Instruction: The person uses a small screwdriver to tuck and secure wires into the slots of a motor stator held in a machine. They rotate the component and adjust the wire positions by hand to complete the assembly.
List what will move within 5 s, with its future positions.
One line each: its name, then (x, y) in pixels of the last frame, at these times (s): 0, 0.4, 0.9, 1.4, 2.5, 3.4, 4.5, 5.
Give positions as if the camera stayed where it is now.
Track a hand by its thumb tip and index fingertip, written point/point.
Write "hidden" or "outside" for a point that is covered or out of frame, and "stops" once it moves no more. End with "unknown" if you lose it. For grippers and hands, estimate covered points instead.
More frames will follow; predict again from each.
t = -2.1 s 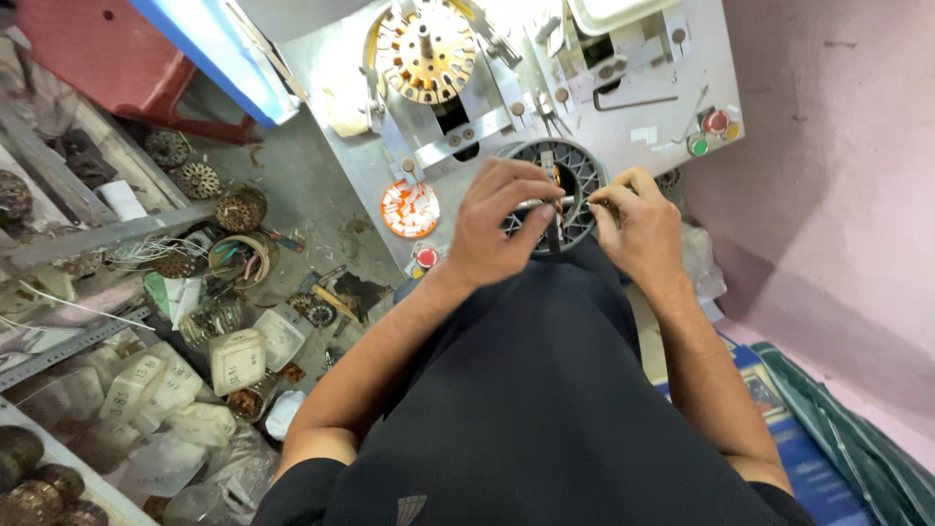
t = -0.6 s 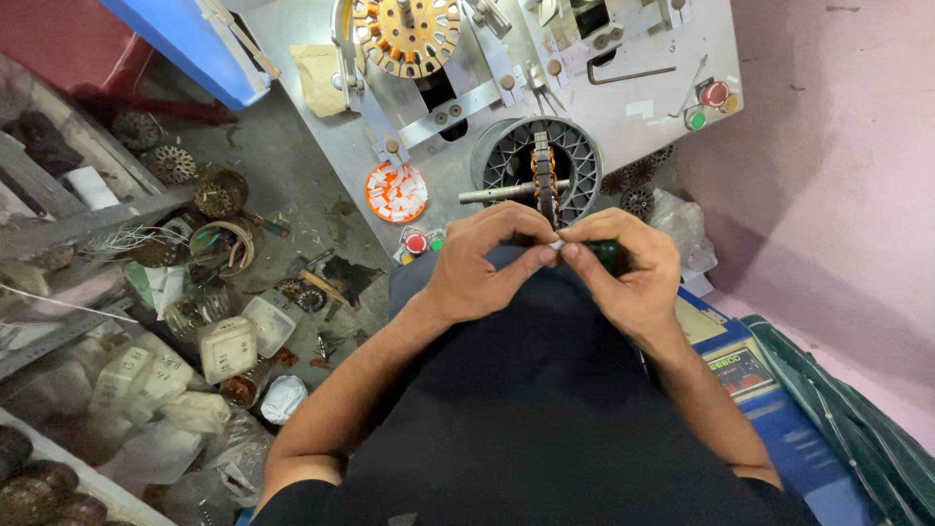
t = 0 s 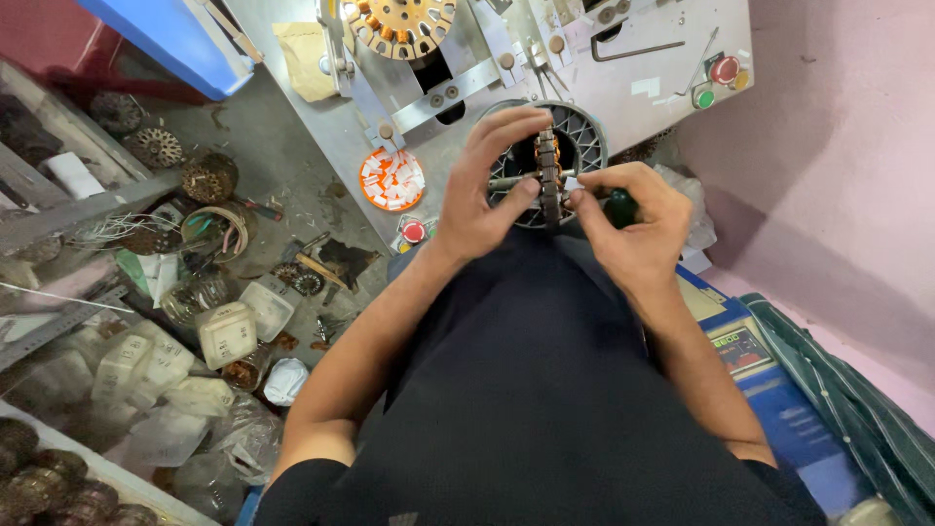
green-handled screwdriver: (619, 206) (611, 203) (588, 209) (599, 185) (591, 161) (658, 223) (657, 158) (640, 196)
left hand: (538, 181)/(540, 123) (539, 189)/(555, 144) (540, 183)/(555, 144) (537, 187)/(554, 148) (533, 192)/(548, 151) (549, 210)/(569, 134) (545, 175)/(567, 138) (526, 176)/(508, 118)
right hand: (578, 186)/(587, 177) (573, 185)/(580, 176) (565, 189)/(568, 178) (565, 189)/(566, 172) (565, 188)/(568, 171) (615, 217)/(701, 219) (617, 162)/(687, 148) (603, 187)/(664, 192)

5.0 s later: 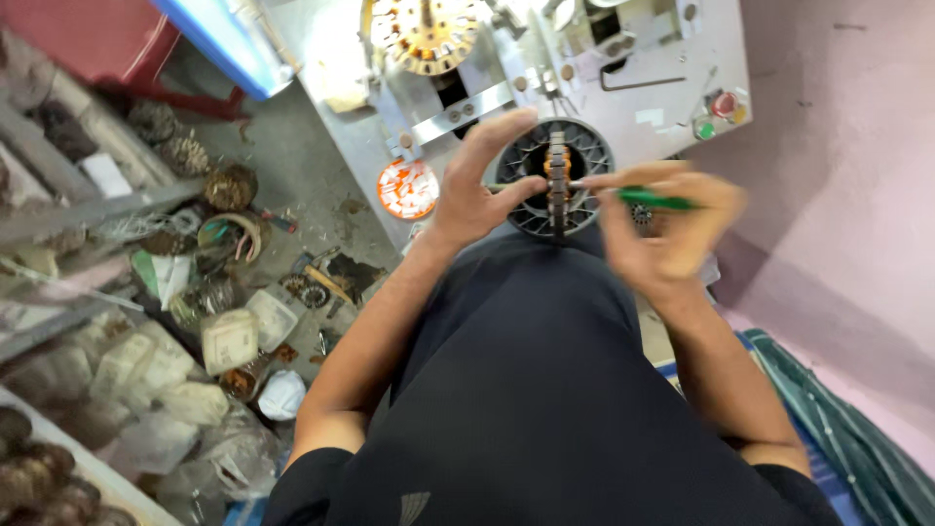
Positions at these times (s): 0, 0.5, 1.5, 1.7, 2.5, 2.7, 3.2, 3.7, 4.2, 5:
green-handled screwdriver: (643, 197) (695, 190) (595, 254) (586, 246) (602, 254) (607, 239) (621, 232) (611, 229) (607, 232) (587, 221)
small white insulation piece: hidden hidden (542, 240) (550, 243) (557, 235) (565, 216) (576, 208) (569, 201) (568, 198) hidden
left hand: (536, 183)/(523, 128) (405, 192)/(393, 191) (531, 244)/(528, 233) (537, 245)/(536, 235) (548, 235)/(546, 223) (550, 224)/(548, 201) (545, 198)/(567, 154) (548, 210)/(566, 167) (549, 213)/(565, 171) (549, 203)/(564, 170)
right hand: (608, 191)/(665, 191) (653, 188)/(732, 178) (553, 235)/(560, 226) (558, 232)/(561, 227) (560, 233)/(571, 226) (570, 219)/(581, 211) (582, 214)/(591, 204) (573, 207)/(583, 201) (571, 207)/(580, 199) (568, 206)/(569, 194)

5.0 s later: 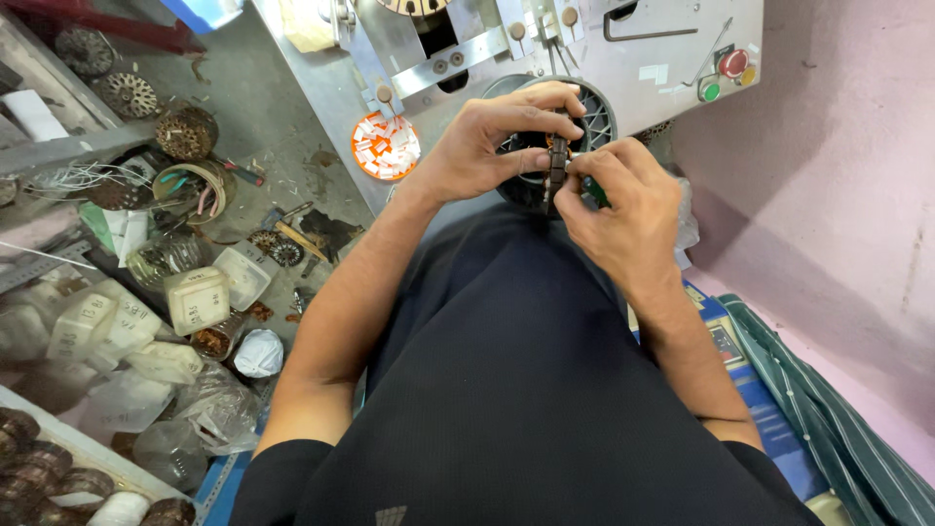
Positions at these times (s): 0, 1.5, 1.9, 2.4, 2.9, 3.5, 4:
green-handled screwdriver: (593, 191) (689, 152) (660, 207) (629, 164) (669, 129) (755, 162) (675, 174)
left hand: (552, 169)/(571, 132) (562, 223)/(574, 113) (556, 188)/(572, 101) (551, 169)/(577, 121) (552, 153)/(577, 115) (402, 148)/(390, 143) (366, 136)/(357, 127)
right hand: (572, 173)/(576, 159) (689, 128)/(721, 110) (613, 192)/(704, 197) (593, 165)/(649, 155) (617, 134)/(696, 102) (690, 146)/(836, 135) (627, 169)/(701, 155)

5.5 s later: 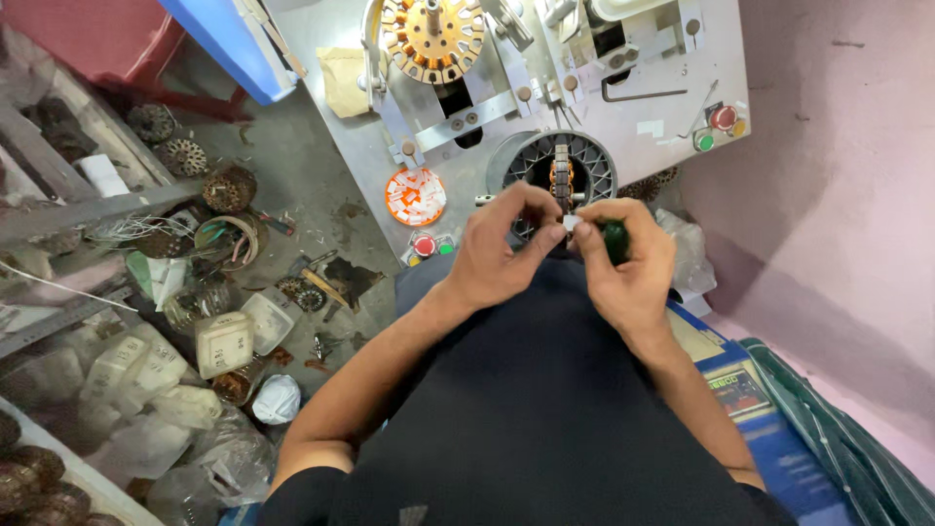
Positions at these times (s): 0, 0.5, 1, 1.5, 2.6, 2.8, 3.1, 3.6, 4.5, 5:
copper-wound stator on steel shaft: (562, 187) (564, 213) (565, 210) (563, 209) (572, 209) (572, 210) (567, 207) (561, 203) (567, 200) (569, 202)
green-handled screwdriver: (614, 238) (616, 240) (601, 237) (597, 224) (625, 187) (616, 201) (642, 197) (666, 226) (664, 203) (624, 213)
small white insulation piece: (570, 222) (579, 209) (577, 204) hidden hidden hidden hidden hidden hidden hidden
left hand: (557, 230)/(551, 210) (559, 217)/(578, 177) (556, 212)/(573, 178) (555, 206)/(570, 178) (555, 222)/(572, 178) (545, 217)/(567, 181) (552, 221)/(572, 171) (574, 245)/(581, 160) (558, 202)/(584, 166) (565, 199)/(587, 159)
right hand: (582, 223)/(586, 219) (586, 216)/(594, 207) (580, 213)/(587, 207) (577, 214)/(579, 202) (582, 206)/(591, 194) (581, 207)/(586, 193) (610, 205)/(631, 161) (622, 219)/(710, 210) (623, 200)/(691, 198) (601, 200)/(638, 195)

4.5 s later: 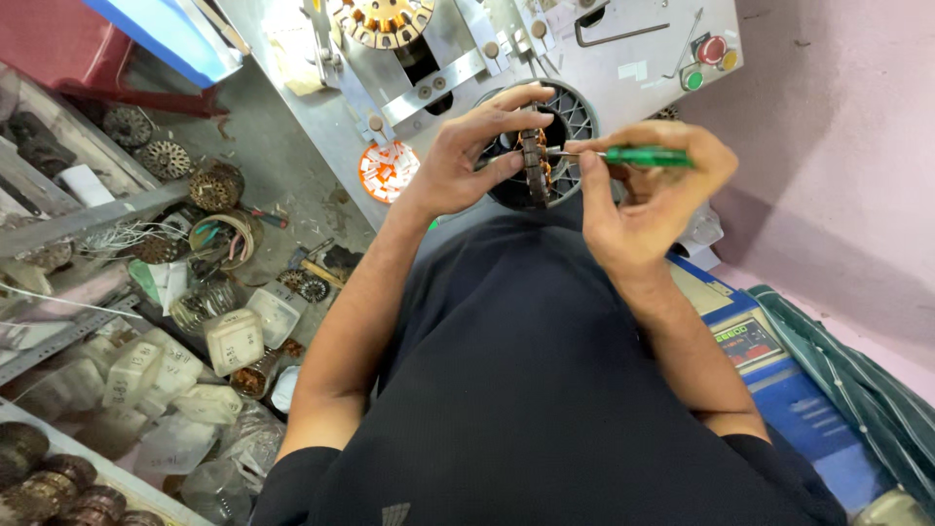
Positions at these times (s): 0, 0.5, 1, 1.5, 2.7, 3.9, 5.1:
green-handled screwdriver: (631, 155) (587, 171) (705, 161) (658, 173) (572, 240) (561, 202) (584, 148)
small white insulation piece: hidden hidden hidden hidden (529, 231) (534, 171) hidden
left hand: (523, 165)/(545, 122) (529, 161)/(546, 113) (374, 178)/(362, 168) (401, 181)/(390, 168) (519, 232)/(522, 219) (519, 175)/(534, 138) (518, 193)/(532, 142)
right hand: (588, 156)/(658, 146) (564, 159)/(598, 149) (661, 159)/(743, 146) (619, 172)/(689, 150) (538, 220)/(538, 218) (542, 181)/(541, 174) (551, 181)/(555, 160)

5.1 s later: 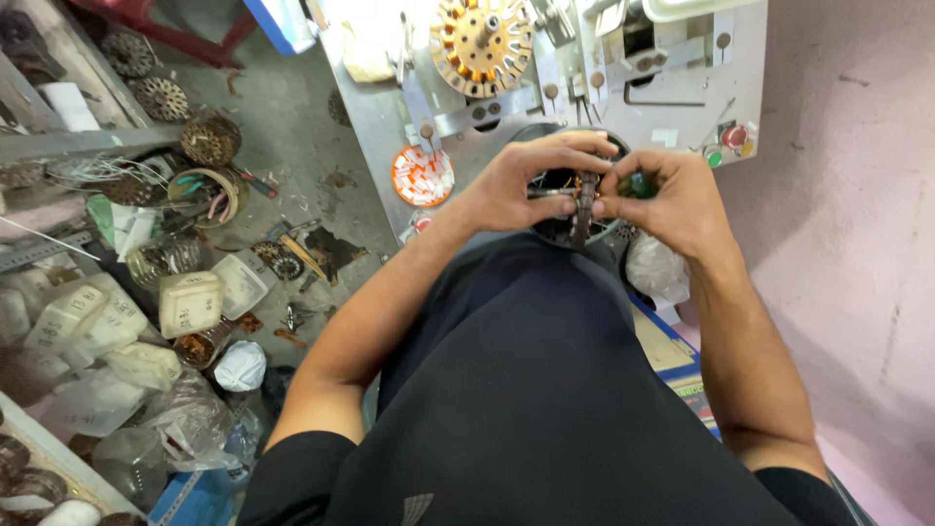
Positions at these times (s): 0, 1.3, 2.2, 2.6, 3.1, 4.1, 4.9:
green-handled screwdriver: (637, 184) (697, 201) (673, 247) (652, 252) (648, 255) (696, 169) (757, 212)
left hand: (575, 212)/(603, 167) (588, 207)/(612, 145) (600, 247)/(621, 140) (598, 248)/(631, 148) (590, 205)/(618, 169) (584, 190)/(612, 166) (434, 174)/(428, 164)
right hand: (598, 208)/(607, 189) (694, 194)/(725, 172) (632, 230)/(725, 247) (625, 232)/(689, 260) (623, 233)/(672, 276) (652, 173)/(721, 148) (717, 204)/(799, 201)

